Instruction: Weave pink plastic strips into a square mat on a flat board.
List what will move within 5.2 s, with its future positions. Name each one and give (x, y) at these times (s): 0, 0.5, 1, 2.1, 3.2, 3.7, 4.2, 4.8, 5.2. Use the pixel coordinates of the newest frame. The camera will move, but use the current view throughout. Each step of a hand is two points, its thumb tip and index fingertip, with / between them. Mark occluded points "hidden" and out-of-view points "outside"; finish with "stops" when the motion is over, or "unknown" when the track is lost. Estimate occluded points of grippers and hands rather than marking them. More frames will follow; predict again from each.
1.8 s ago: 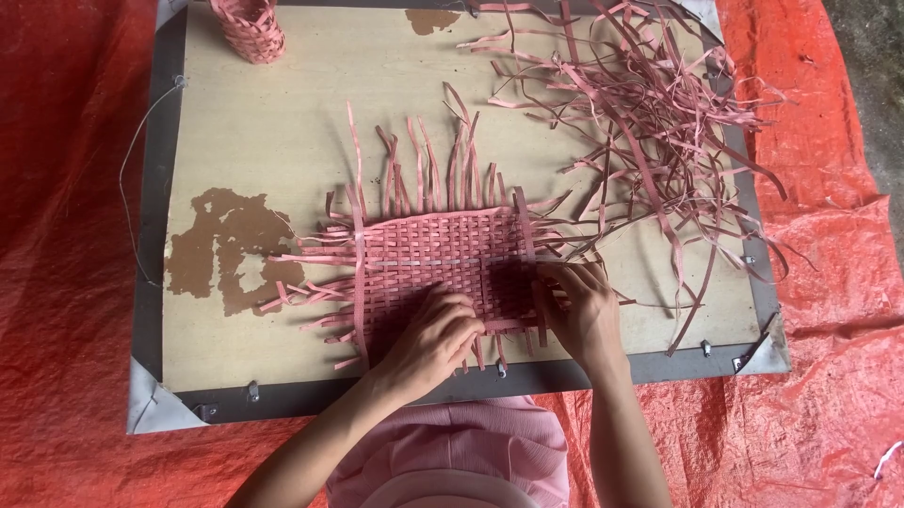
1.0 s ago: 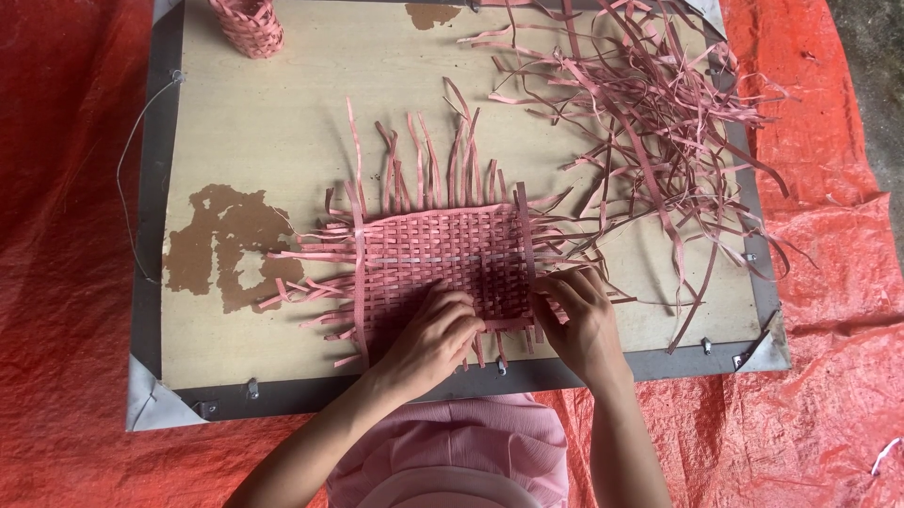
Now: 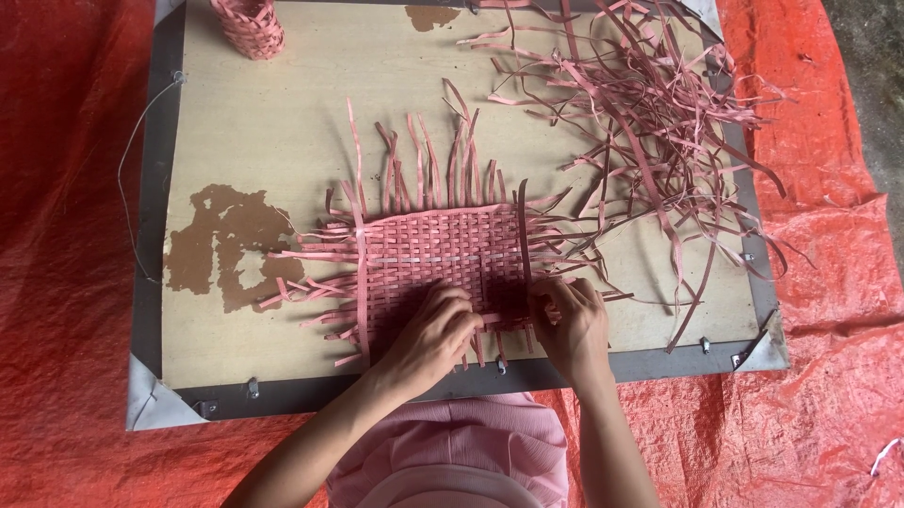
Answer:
short flat pink strip: (484, 319) (483, 315) (483, 314) (470, 288) (463, 287) stops
straight flat pink strip: (525, 258) (530, 256) (504, 235) stops
pile of loose pink strips: (657, 117) (657, 117) (657, 117) (657, 117) (658, 103) (660, 108) (656, 94) (654, 97) (649, 79)
long wide pink strip: (643, 164) (643, 164) (643, 164) (643, 164) (640, 144) (637, 157) (620, 152) (619, 158) (609, 119)
left hand: (465, 334)/(476, 327) (463, 332)/(475, 323) (462, 330)/(476, 320) (445, 301)/(460, 293) (444, 304)/(458, 292) stops
right hand: (532, 299)/(536, 295) (539, 293)/(537, 289) (512, 326)/(515, 324) (510, 299)/(507, 295) (603, 213)/(604, 201) (624, 283)/(707, 207) (654, 206)/(700, 150) (648, 235)/(712, 158) (652, 188)/(699, 118)

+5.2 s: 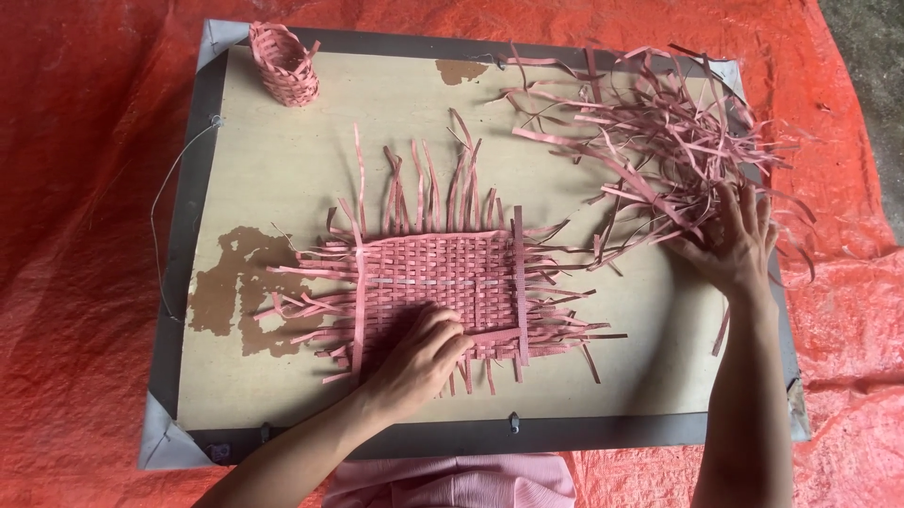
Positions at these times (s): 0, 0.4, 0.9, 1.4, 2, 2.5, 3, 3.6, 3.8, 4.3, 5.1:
short flat pink strip: (473, 337) (474, 338) (475, 337) (475, 338) (476, 338) (478, 339) (483, 342) (433, 346) (427, 344) (438, 342) (453, 338)
flat pink strip with a pale patch: (360, 286) (360, 286) (360, 286) (360, 286) (360, 286) (360, 286) (360, 286) (364, 271) (360, 255) (351, 251) (346, 274)
long wide pink strip: (630, 178) (629, 178) (630, 178) (669, 177) (662, 174) stops
left hand: (457, 354)/(467, 338) (455, 354)/(468, 339) (458, 354)/(468, 336) (453, 353)/(470, 337) (456, 354)/(470, 335) (458, 354)/(473, 344) (459, 351)/(475, 342) (375, 310)/(362, 294) (357, 285)/(356, 281) (355, 290)/(348, 268) (362, 348)/(367, 341)
right hand: (671, 245)/(720, 179) (668, 248)/(724, 175) (599, 238)/(596, 227) (722, 214)/(722, 214) (715, 329)/(710, 258) (530, 304)/(519, 291) (503, 344)/(502, 335) (505, 341)/(506, 334) (508, 338)/(507, 333) (523, 339)/(518, 332) (539, 349)/(533, 338)

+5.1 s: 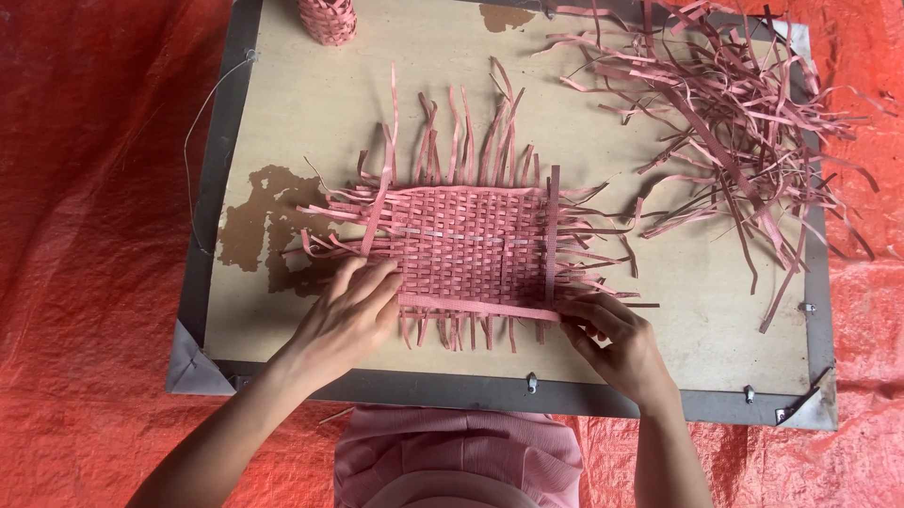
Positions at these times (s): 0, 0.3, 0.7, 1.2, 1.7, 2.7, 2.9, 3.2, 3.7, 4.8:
short flat pink strip: (475, 306) (473, 304) (485, 326) (465, 361) (457, 358) (459, 346) (459, 362) (481, 285) (494, 237) (446, 216)
left hand: (382, 308)/(387, 302) (387, 307)/(389, 308) (389, 306)/(388, 308) (378, 314)/(393, 303) (390, 315)/(402, 306) (382, 324)/(395, 315) (386, 306)/(396, 287) (427, 309)/(442, 302) (492, 325)/(488, 322) (493, 316)/(482, 283)
right hand: (563, 324)/(557, 312) (558, 319)/(552, 304) (570, 333)/(562, 318) (552, 359)/(545, 342) (543, 362)/(535, 346) (547, 359)/(539, 343) (548, 369)/(541, 355) (562, 327)/(558, 313) (562, 292)/(564, 280) (505, 269)/(502, 262)

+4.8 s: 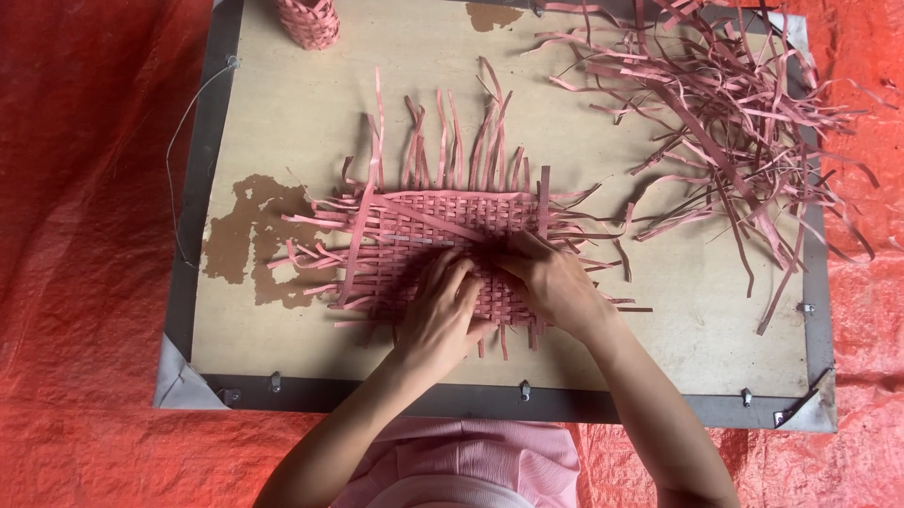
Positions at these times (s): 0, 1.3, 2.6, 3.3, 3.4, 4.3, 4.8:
left hand: (488, 321)/(477, 288) (496, 319)/(482, 323) (478, 253)/(491, 248) stops
right hand: (499, 274)/(496, 267) (503, 293)/(490, 268) (508, 277)/(503, 273) (506, 266)/(504, 273) (513, 266)/(506, 275) (520, 273)/(513, 272) (520, 279)/(511, 280)

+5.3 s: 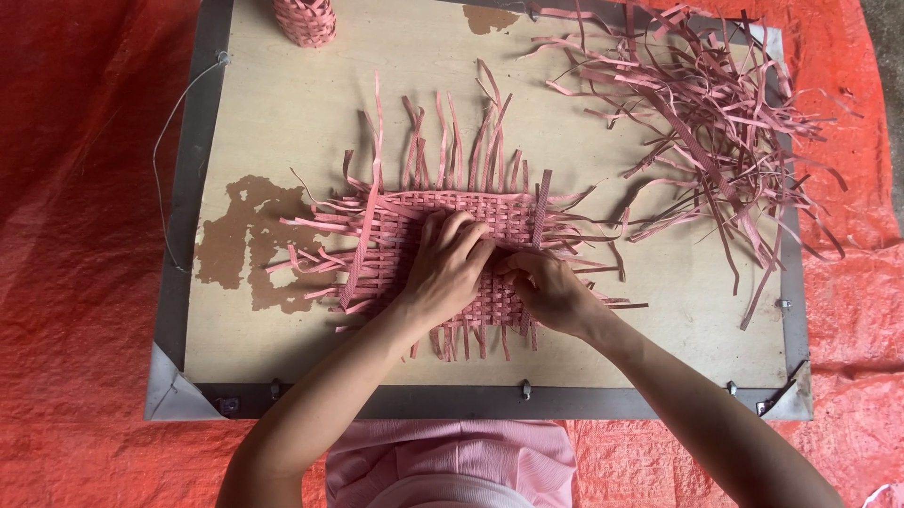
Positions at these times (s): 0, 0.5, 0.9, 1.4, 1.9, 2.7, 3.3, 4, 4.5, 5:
straight flat pink strip: (537, 241) (535, 246) (532, 239) (527, 242) (521, 244) stops
left hand: (475, 258)/(488, 246) (472, 260)/(494, 262) (468, 266)/(497, 271) (465, 265)/(486, 269) (467, 260)/(492, 255) (470, 259)/(496, 246) (467, 260)/(500, 244) stops
right hand: (514, 275)/(493, 274) (546, 268)/(531, 257) (531, 267)/(523, 255) (493, 291)/(486, 282) (482, 291)/(493, 285) (484, 285)/(495, 285) (488, 276)/(497, 284) (490, 275)/(494, 273) (492, 279)/(495, 279) (490, 288)/(498, 287)

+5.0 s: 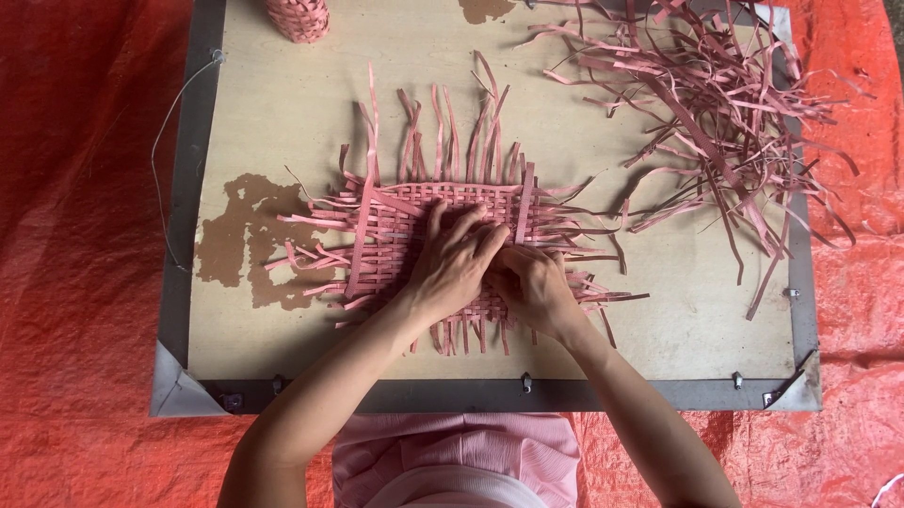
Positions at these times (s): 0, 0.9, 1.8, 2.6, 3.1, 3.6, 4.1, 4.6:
left hand: (472, 258)/(506, 230) (473, 256)/(507, 231) (475, 255)/(509, 230) (484, 256)/(507, 244) (482, 257)/(506, 242) (505, 262)/(507, 234) (512, 277)/(506, 241) (511, 279)/(507, 243)
right hand: (496, 281)/(504, 280) (497, 269)/(498, 268) (498, 298)/(499, 298) (477, 336)/(485, 346) (473, 337)/(474, 334) (486, 377)/(481, 359) (505, 319)/(522, 315) (509, 327)/(517, 325)

